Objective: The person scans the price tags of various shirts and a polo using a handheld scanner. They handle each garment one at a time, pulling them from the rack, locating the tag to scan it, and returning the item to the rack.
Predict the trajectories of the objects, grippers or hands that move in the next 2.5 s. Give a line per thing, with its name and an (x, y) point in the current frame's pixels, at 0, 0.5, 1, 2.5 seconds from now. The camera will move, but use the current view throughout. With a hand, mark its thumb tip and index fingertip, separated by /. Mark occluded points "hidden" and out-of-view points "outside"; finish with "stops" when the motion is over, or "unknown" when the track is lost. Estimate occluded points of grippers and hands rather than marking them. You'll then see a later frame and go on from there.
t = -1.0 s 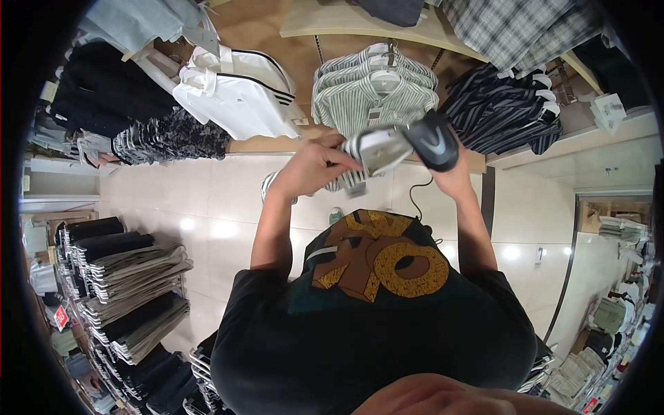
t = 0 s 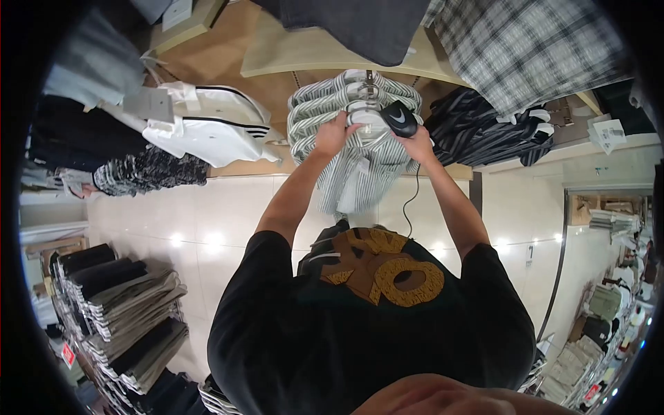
black handheld barcode scanner: (399, 119) (396, 115) (440, 164) (587, 189)
white and green striped shirt on hanger: (361, 156) (361, 120) (385, 135) (542, 180)
black and grey striped shirt on hanger: (490, 146) (490, 146) (490, 146) (532, 151)
left hand: (361, 125)/(343, 119) (357, 120)/(344, 113) (353, 124)/(343, 108) (576, 159)/(567, 149)
right hand: (393, 134)/(397, 126) (389, 127)/(391, 120) (433, 176)/(437, 165) (579, 187)/(582, 182)

